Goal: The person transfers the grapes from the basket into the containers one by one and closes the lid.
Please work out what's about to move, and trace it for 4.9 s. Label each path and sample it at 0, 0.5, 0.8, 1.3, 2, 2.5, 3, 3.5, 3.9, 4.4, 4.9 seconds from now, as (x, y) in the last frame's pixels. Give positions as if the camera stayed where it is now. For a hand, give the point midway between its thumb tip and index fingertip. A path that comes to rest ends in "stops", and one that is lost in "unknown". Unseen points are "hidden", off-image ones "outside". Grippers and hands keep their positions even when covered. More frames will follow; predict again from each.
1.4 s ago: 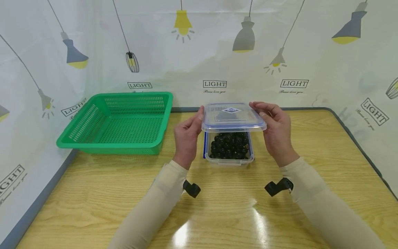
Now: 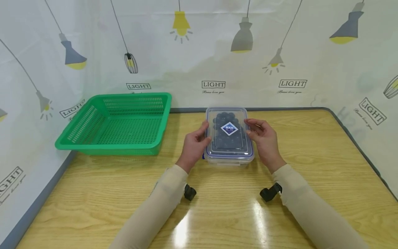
left hand: (209, 129) (210, 130) (210, 130) (210, 130) (210, 131) (211, 132) (211, 134) (210, 133) (206, 134) stops

